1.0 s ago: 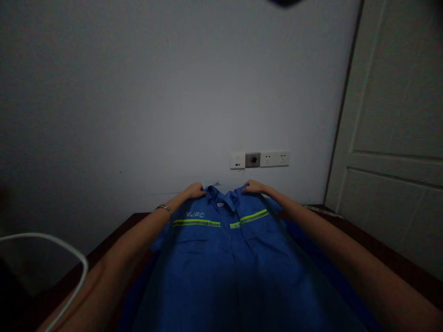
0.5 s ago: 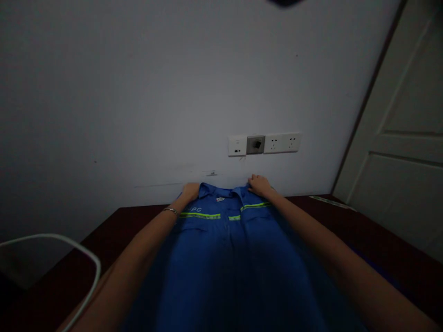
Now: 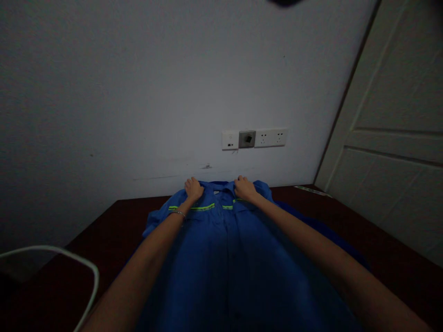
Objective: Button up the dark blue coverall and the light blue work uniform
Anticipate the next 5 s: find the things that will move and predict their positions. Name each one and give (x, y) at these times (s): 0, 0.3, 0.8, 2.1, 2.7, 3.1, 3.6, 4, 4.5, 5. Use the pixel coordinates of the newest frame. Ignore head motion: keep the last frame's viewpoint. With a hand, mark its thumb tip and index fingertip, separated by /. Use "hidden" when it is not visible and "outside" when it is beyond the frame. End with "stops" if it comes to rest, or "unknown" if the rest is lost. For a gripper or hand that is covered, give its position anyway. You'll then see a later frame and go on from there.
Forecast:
light blue work shirt with reflective stripe: (227, 249) (227, 257) (227, 258) (226, 251) (223, 249) stops
left hand: (199, 187)/(194, 180) (208, 198)/(211, 193) (216, 219)/(215, 211) (211, 207)/(211, 207) (212, 205)/(213, 204) (212, 206)/(215, 205) (212, 209)/(213, 207) (211, 208)/(212, 206) (217, 205)/(219, 203) (216, 204)/(217, 203)
right hand: (236, 188)/(236, 184) (224, 204)/(223, 203) (222, 221)/(221, 214) (222, 221)/(221, 214) (221, 209)/(223, 208) (223, 208)/(223, 208) (221, 205)/(221, 205) (223, 205)/(223, 204) (227, 198)/(225, 198) (224, 201)/(221, 202)

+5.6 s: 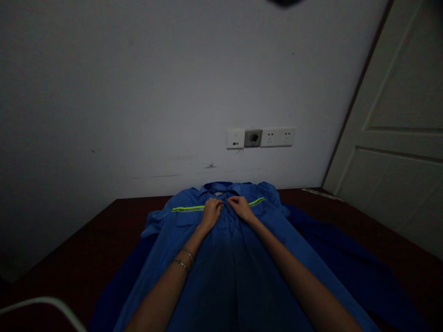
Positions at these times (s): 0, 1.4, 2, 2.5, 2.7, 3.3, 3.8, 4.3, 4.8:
left hand: (221, 205)/(224, 203) (221, 205)/(223, 204) (222, 205)/(224, 205) (222, 205)/(224, 205) (222, 206)/(224, 205) (225, 205)/(220, 212) (222, 207)/(222, 210) stops

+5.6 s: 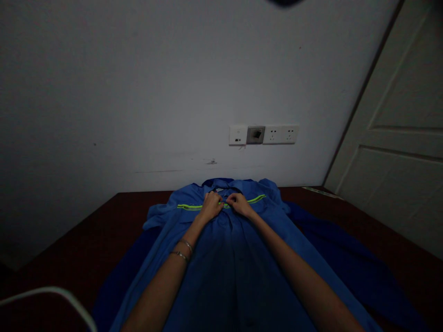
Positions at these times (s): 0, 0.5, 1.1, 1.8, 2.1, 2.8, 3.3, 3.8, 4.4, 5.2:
light blue work shirt with reflective stripe: (230, 246) (230, 247) (231, 254) (230, 285) (229, 290) (228, 288) (227, 286) (226, 286) (230, 285) (233, 287)
left hand: (223, 203)/(222, 202) (224, 203)/(223, 202) (223, 196)/(224, 195) (221, 224)/(220, 224) (225, 225)/(224, 227) (221, 222)/(225, 219) (220, 220)/(225, 218) (223, 222)/(226, 220) (226, 222)/(227, 219) (226, 222)/(227, 221)
right hand: (227, 201)/(226, 202) (227, 201)/(227, 203) (230, 211)/(230, 211) (232, 224)/(230, 220) (231, 221)/(230, 220) (229, 218)/(228, 218) (227, 218)/(226, 216) (228, 218)/(226, 213) (232, 218)/(229, 212) (234, 219)/(229, 212)

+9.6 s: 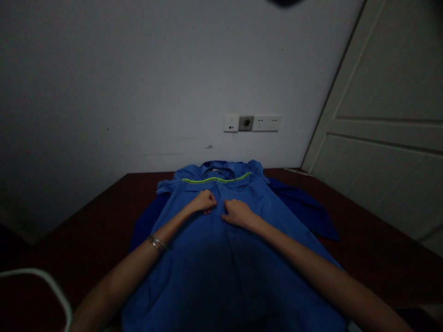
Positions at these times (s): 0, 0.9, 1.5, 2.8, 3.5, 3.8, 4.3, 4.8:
light blue work shirt with reflective stripe: (225, 232) (226, 230) (226, 228) (226, 221) (227, 226) (227, 229) stops
left hand: (215, 205)/(215, 208) (229, 215)/(228, 211) (230, 214)/(229, 212) (228, 207)/(230, 208) (227, 202)/(227, 203) (230, 206)/(228, 211) (228, 209)/(227, 214) (227, 211)/(227, 213)
right hand: (223, 216)/(225, 209) (238, 205)/(235, 203) (238, 204)/(233, 202) (234, 206)/(231, 206) stops

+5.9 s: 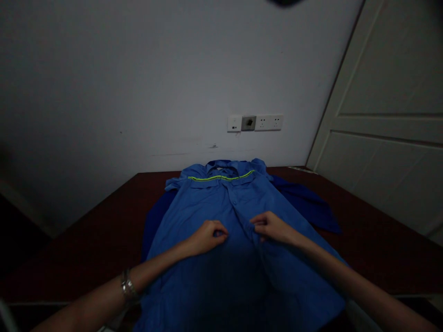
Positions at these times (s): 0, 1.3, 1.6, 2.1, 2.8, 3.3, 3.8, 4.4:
light blue work shirt with reflective stripe: (231, 231) (231, 223) stops
left hand: (225, 237)/(231, 238) (237, 221)/(239, 219) (237, 223)/(236, 217) (235, 223)/(236, 219) (231, 221)/(236, 219) (232, 214)/(235, 213) (235, 212)/(230, 206) (235, 214)/(228, 209)
right hand: (254, 231)/(247, 230) (249, 217)/(239, 212) (247, 217)/(237, 214) (244, 218)/(235, 217) (238, 219)/(236, 219) (239, 217)/(233, 214) stops

